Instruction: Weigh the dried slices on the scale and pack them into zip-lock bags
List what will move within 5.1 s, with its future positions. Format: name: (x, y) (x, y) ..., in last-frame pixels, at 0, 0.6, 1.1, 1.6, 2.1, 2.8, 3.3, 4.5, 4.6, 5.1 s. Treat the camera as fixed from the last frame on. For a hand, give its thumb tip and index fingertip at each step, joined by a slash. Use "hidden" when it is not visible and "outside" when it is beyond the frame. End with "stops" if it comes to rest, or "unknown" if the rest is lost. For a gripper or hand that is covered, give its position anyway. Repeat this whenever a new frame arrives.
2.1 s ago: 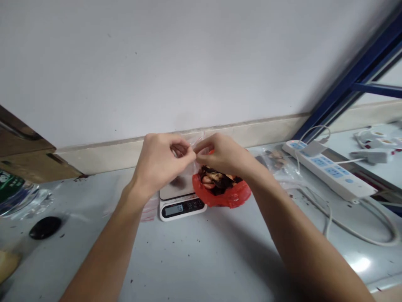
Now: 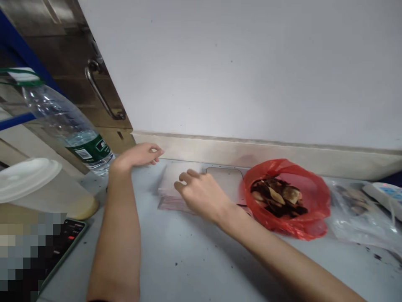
clear zip-lock bag: (175, 182) (184, 189) (208, 193) stops
clear zip-lock bag: (358, 210) (358, 210) (358, 210) (377, 212) (401, 187) (281, 154) (256, 168) stops
left hand: (167, 153)/(163, 158) (192, 185)/(196, 167) (250, 165)/(250, 165) (280, 174)/(276, 173) (297, 162)/(290, 147) (250, 134)/(240, 136) (254, 169)/(242, 157) (263, 177)/(254, 189) (263, 177)/(252, 189) (266, 178)/(250, 184)

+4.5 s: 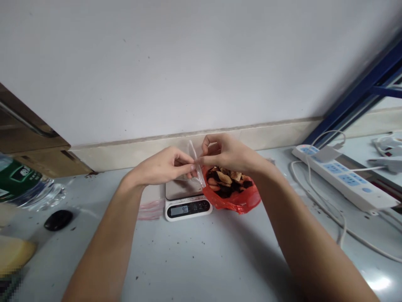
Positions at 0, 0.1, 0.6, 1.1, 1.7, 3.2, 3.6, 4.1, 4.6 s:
clear zip-lock bag: (191, 165) (191, 165) (191, 163) (190, 169) (191, 165) (206, 145) (222, 142) (235, 135) (209, 126)
left hand: (199, 170)/(197, 182) (199, 170)/(195, 183) (202, 169)/(193, 178) (196, 172)/(195, 182) (198, 174)/(194, 181) (186, 132)/(185, 131) (193, 132)/(186, 123) (212, 126)/(210, 122) (178, 135)/(174, 127)
right hand: (199, 164)/(207, 156) (200, 165)/(208, 157) (201, 164)/(210, 156) (199, 167)/(208, 156) (202, 167)/(209, 157) (215, 163)/(204, 129) (242, 167)/(230, 151) (242, 161)/(237, 150) (227, 135)/(234, 138)

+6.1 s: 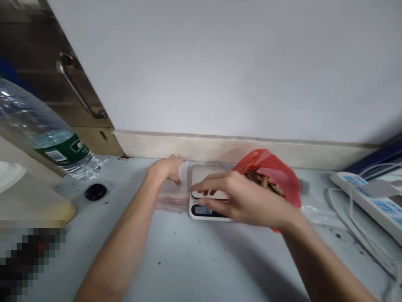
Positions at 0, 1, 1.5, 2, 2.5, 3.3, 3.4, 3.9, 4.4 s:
clear zip-lock bag: (173, 189) (210, 192) stops
clear zip-lock bag: (317, 206) (324, 193) (326, 186) (263, 164) (241, 160) (241, 177) (240, 177) (242, 169) (250, 170)
left hand: (180, 187)/(185, 166) (278, 204)/(281, 204) (276, 142)/(266, 152) (242, 137)/(230, 134) (216, 138)/(212, 130) (248, 173)/(243, 185) (244, 174)/(244, 186) (231, 163)/(229, 173) (247, 153)/(243, 161)
right hand: (200, 199)/(186, 197) (317, 178)/(312, 167) (322, 161)/(302, 131) (277, 165)/(296, 178) (264, 171)/(270, 175) (254, 172)/(252, 173) (255, 172)/(251, 175) (259, 162)/(264, 163) (246, 177)/(236, 158)

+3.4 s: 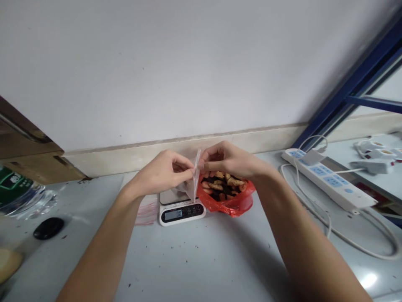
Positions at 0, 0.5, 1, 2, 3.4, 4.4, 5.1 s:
clear zip-lock bag: (190, 179) (191, 171) (197, 169) (217, 159) (123, 197) (125, 205) (127, 207)
red plastic bag of dried slices: (227, 187) (227, 187) (227, 187) (227, 187) (227, 187) (227, 187) (227, 177)
left hand: (193, 175)/(197, 185) (182, 167)/(182, 176) (190, 155)/(189, 163) (210, 141)/(208, 135) (105, 167)/(112, 171) (146, 196)/(153, 175) (195, 190)/(211, 185)
right hand: (201, 171)/(201, 174) (209, 159)/(213, 159) (201, 176)/(192, 159) (231, 168)/(225, 153) (142, 173)/(138, 179) (142, 220)/(132, 225) (217, 145)/(214, 148)

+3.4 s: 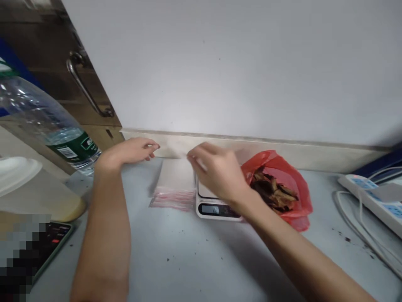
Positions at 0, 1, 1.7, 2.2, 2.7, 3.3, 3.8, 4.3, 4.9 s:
clear zip-lock bag: (175, 178) (175, 185) (181, 189) stops
red plastic bag of dried slices: (276, 189) (276, 189) (278, 185) (280, 180) (278, 182) stops
left hand: (157, 146)/(158, 151) (182, 182)/(188, 164) (242, 190)/(257, 190) (224, 170)/(227, 164) (202, 170)/(201, 158) (186, 189)/(193, 184) (187, 176)/(191, 177) (185, 167)/(190, 169) (190, 169)/(195, 171)
right hand: (195, 160)/(189, 165) (184, 204)/(174, 205) (268, 149)/(262, 152) (268, 155)/(263, 158) (273, 174)/(267, 177) (245, 174)/(243, 182) (259, 164)/(261, 170) (263, 171)/(266, 172) (263, 186)/(253, 177)

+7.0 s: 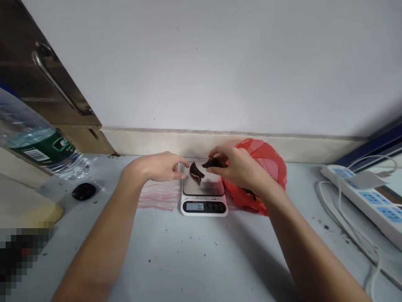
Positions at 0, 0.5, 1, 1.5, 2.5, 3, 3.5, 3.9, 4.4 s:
tan dried slice: (212, 164) (208, 163) (207, 173) (209, 170) (209, 170) (209, 170) (209, 170) (209, 170) hidden
dark round dried slice: hidden hidden hidden hidden hidden hidden (247, 164) (241, 159) (204, 179)
left hand: (182, 175)/(187, 170) (181, 173)/(184, 165) (180, 172)/(184, 165) (178, 172)/(183, 163) (180, 172)/(183, 163) (182, 174)/(187, 163) (180, 173)/(186, 164) (181, 173)/(185, 163) (173, 182)/(177, 167)
right hand: (209, 168)/(207, 165) (205, 169)/(209, 166) (206, 169)/(217, 172) (218, 158)/(219, 161) (226, 164)/(226, 165) (252, 184)/(258, 182) (247, 174)/(240, 172) (244, 164)/(237, 162) (216, 181)/(206, 185)

